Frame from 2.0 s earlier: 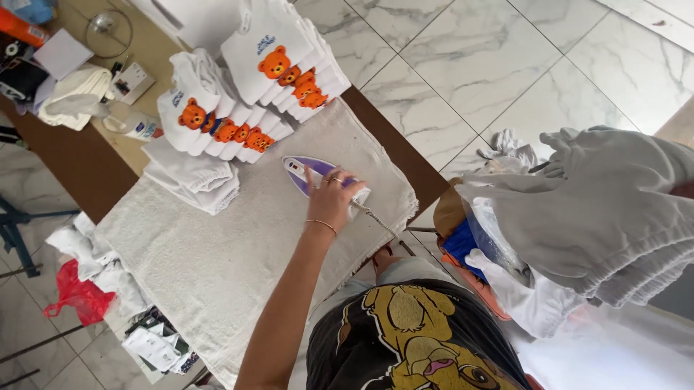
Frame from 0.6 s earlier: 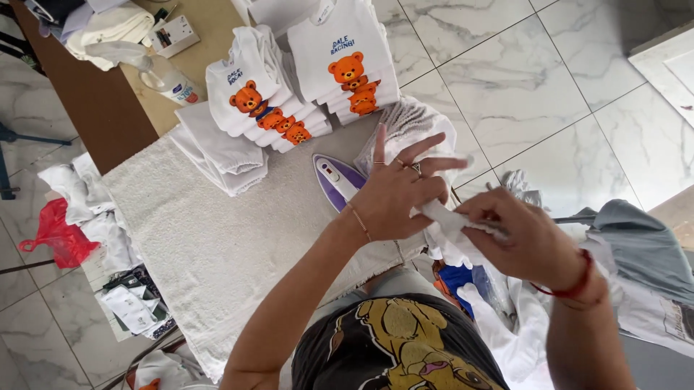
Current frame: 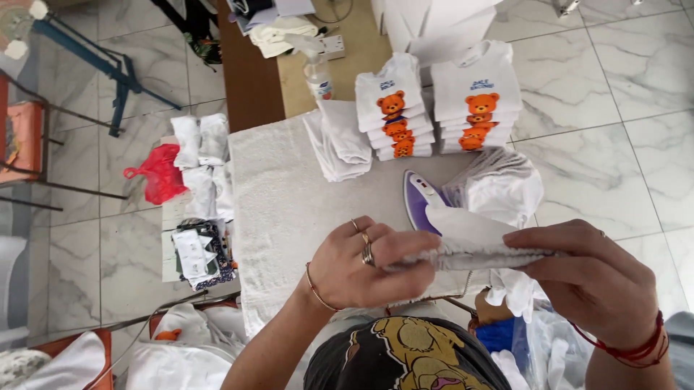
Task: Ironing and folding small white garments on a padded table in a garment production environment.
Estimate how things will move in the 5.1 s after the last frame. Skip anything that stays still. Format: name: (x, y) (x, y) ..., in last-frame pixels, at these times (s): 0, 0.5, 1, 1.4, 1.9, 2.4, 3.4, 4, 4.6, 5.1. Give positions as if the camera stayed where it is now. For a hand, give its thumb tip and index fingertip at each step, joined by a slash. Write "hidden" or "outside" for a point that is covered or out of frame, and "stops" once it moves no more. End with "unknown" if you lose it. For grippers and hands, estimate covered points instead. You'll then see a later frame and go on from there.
purple and white iron: (424, 202) (424, 202) (424, 202) (424, 202) (421, 240) (329, 269) (417, 269) (408, 272) (325, 275) (382, 269)
white footed baby pants: (472, 247) (368, 251) (307, 190) (325, 255) (326, 258) (307, 247) (314, 248) (305, 257) (302, 248) (309, 258)
left hand: (419, 253)/(423, 262) (360, 225)/(338, 213) (251, 190)/(256, 197) (271, 276)/(283, 274) (297, 251)/(287, 257) (282, 261)/(276, 264) (349, 261)/(338, 259) (279, 277)/(271, 278) (285, 293)/(279, 296) (288, 288)/(278, 284)
right hand: (531, 263)/(530, 271) (398, 288)/(394, 269) (428, 224)/(428, 215) (425, 266)/(424, 267) (401, 240)/(405, 219) (314, 283)/(306, 261) (400, 272)/(397, 248) (391, 285)/(379, 269) (305, 293)/(291, 274) (365, 282)/(354, 260)

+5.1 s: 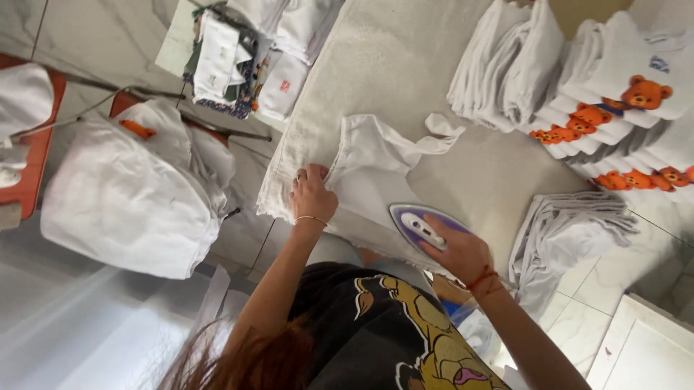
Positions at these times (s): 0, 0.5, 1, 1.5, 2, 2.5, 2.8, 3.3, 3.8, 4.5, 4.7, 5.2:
purple and white iron: (432, 230) (515, 208) (515, 212) (515, 212) (515, 212) (512, 205) (455, 216) (443, 218) (387, 142) (397, 151) (406, 176) (403, 165)
white footed baby pants: (374, 173) (399, 187) (392, 244) (387, 171) (384, 160) (373, 154) (380, 154) (371, 147) (351, 162) (356, 156) (363, 151) (342, 148)
left hand: (333, 189)/(324, 176) (381, 143)/(370, 142) (362, 230)/(344, 237) (382, 103)/(371, 101) (379, 96)/(370, 90) (431, 248)/(457, 233) (370, 130)/(356, 112) (364, 116)/(344, 110) (356, 96)/(349, 96) (363, 90)/(355, 92) (363, 89)/(355, 91) (343, 125)/(315, 139)
right hand: (424, 240)/(430, 213) (483, 197)/(516, 165) (442, 241)/(438, 240) (460, 233)/(463, 231) (439, 235)/(445, 233) (508, 195)/(533, 188) (443, 217)/(455, 195) (433, 213)/(448, 194) (375, 134)/(395, 116) (387, 136)/(409, 123) (394, 155)/(416, 142) (387, 149)/(407, 129)

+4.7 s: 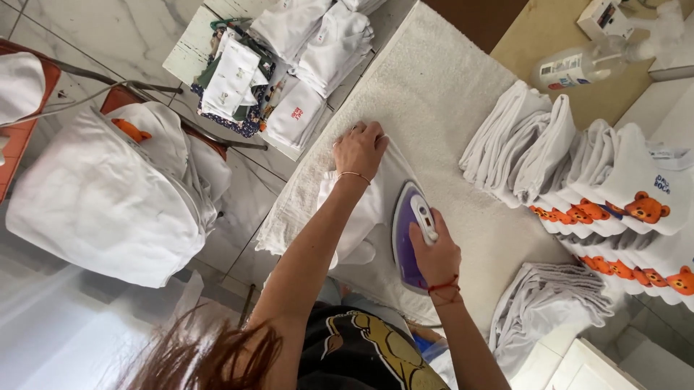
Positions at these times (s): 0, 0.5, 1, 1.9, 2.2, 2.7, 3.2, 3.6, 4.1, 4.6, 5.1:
purple and white iron: (415, 236) (414, 224) (412, 219) (435, 228) (496, 267) stops
white footed baby pants: (374, 200) (360, 205) (356, 198) (371, 204) (397, 220) (483, 286) (495, 270) (408, 253) (410, 207) (570, 184) (551, 155)
left hand: (384, 141)/(376, 140) (367, 188)/(332, 188) (316, 208)/(309, 210) (342, 199)/(327, 189) (371, 226)/(377, 206) (509, 342)/(502, 285) (462, 304)/(480, 315) (388, 309)/(397, 286) (429, 219)/(396, 193) (604, 179)/(592, 136) (585, 239)/(610, 209)
right hand: (410, 220)/(431, 207) (404, 213)/(424, 194) (396, 235)/(387, 211) (425, 220)/(446, 202) (481, 260)/(523, 246) (479, 331)/(509, 294) (486, 361)/(511, 343) (406, 320)/(414, 302) (418, 237)/(418, 234) (538, 277)/(550, 257) (560, 311)/(567, 318)

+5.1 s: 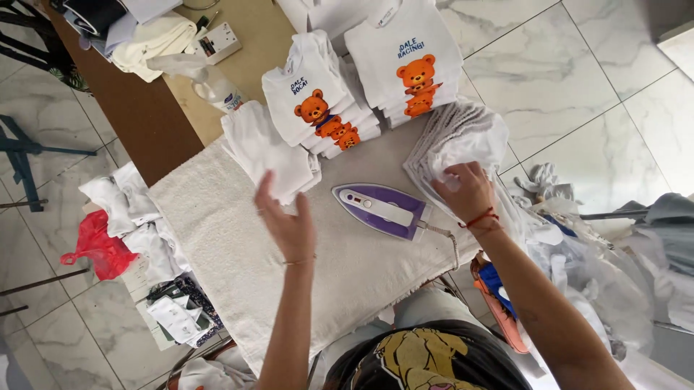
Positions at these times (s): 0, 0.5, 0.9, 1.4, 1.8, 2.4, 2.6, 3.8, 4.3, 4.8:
purple and white iron: (382, 210) (382, 210) (382, 210) (382, 210) (382, 210) (395, 286) (345, 293) (288, 307) (372, 257) (358, 271)
white footed baby pants: (466, 160) (506, 226) (325, 283) (260, 283) (299, 283) (287, 277) (279, 275) (277, 259) (288, 276) (289, 347)
left hand: (301, 191)/(275, 170) (524, 214)/(498, 178) (272, 284)/(257, 278) (186, 324)/(189, 345) (259, 334)/(262, 329) (260, 300)/(253, 304) (255, 297)/(251, 300) (259, 293)/(258, 293) (255, 272)/(246, 276) (280, 367)/(272, 369)
right hand: (438, 176)/(450, 171) (545, 210)/(523, 192) (454, 286)/(437, 265) (416, 240)/(412, 252) (406, 267)/(403, 269) (388, 308)/(371, 296) (333, 318)/(318, 297) (288, 321)/(276, 297) (365, 260)/(362, 234) (297, 313)/(274, 310)

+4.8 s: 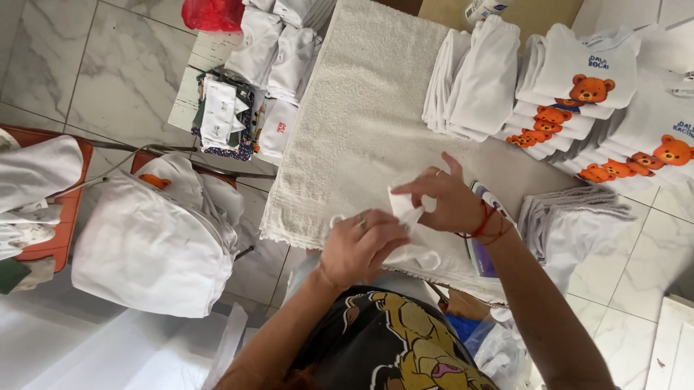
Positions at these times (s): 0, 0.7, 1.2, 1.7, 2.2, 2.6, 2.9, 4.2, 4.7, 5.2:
purple and white iron: (490, 230) (490, 230) (441, 229) (412, 203) (366, 170) (374, 177) (357, 168) (456, 194) (501, 211) (501, 211)
white footed baby pants: (401, 227) (369, 187) (359, 180) (355, 177) (341, 192) (334, 181) (327, 192) (358, 185) (439, 211) (489, 158)
left hand: (404, 234)/(404, 229) (352, 138)/(341, 129) (350, 133)/(343, 127) (339, 127)/(334, 123) (329, 128)/(323, 126) (317, 194)/(314, 206) (301, 204)/(298, 214) (330, 175)/(325, 172) (437, 228)/(445, 206) (428, 213)/(429, 173)
right hand: (408, 211)/(400, 191) (465, 243)/(465, 233) (436, 235)/(445, 211) (403, 204)/(416, 180) (360, 170)/(373, 147) (371, 181)/(373, 153) (357, 177)/(351, 154) (443, 184)/(461, 164) (431, 246)/(452, 190) (514, 174)/(542, 130)

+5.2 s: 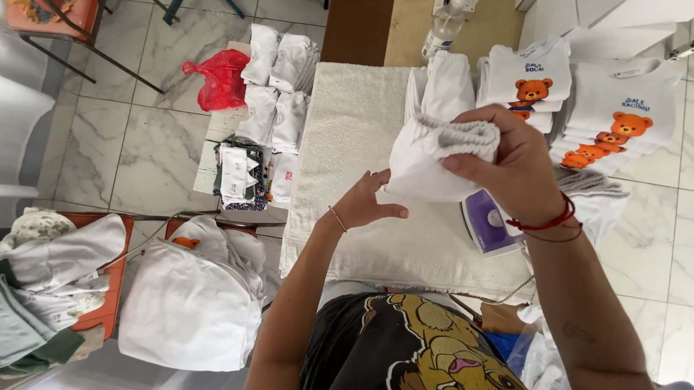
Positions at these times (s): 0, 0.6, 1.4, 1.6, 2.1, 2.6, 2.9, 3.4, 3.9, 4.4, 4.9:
white footed baby pants: (436, 157) (375, 231) (365, 229) (402, 223) (412, 224) (447, 82) (450, 95) stops
white footed baby pants: hidden hidden hidden hidden hidden hidden (594, 211) (580, 247) (482, 237) (447, 152) (405, 171)
left hand: (408, 216)/(404, 183) (318, 221)/(306, 220) (321, 232)/(309, 229) (390, 255)/(390, 230) (413, 226)/(403, 218) (461, 111)/(463, 101) (467, 159)/(478, 143) (594, 255)/(595, 223) (472, 240)/(465, 238) (363, 97)/(360, 81) (345, 108)/(332, 101)
right hand: (449, 162)/(461, 126) (429, 231)/(433, 213) (386, 241)/(398, 203) (417, 213)/(408, 201) (413, 235)/(418, 195) (450, 127)/(460, 119) (549, 203)/(564, 202) (575, 250)/(572, 239) (500, 244)/(494, 235) (533, 209)/(545, 189) (513, 224)/(515, 213)

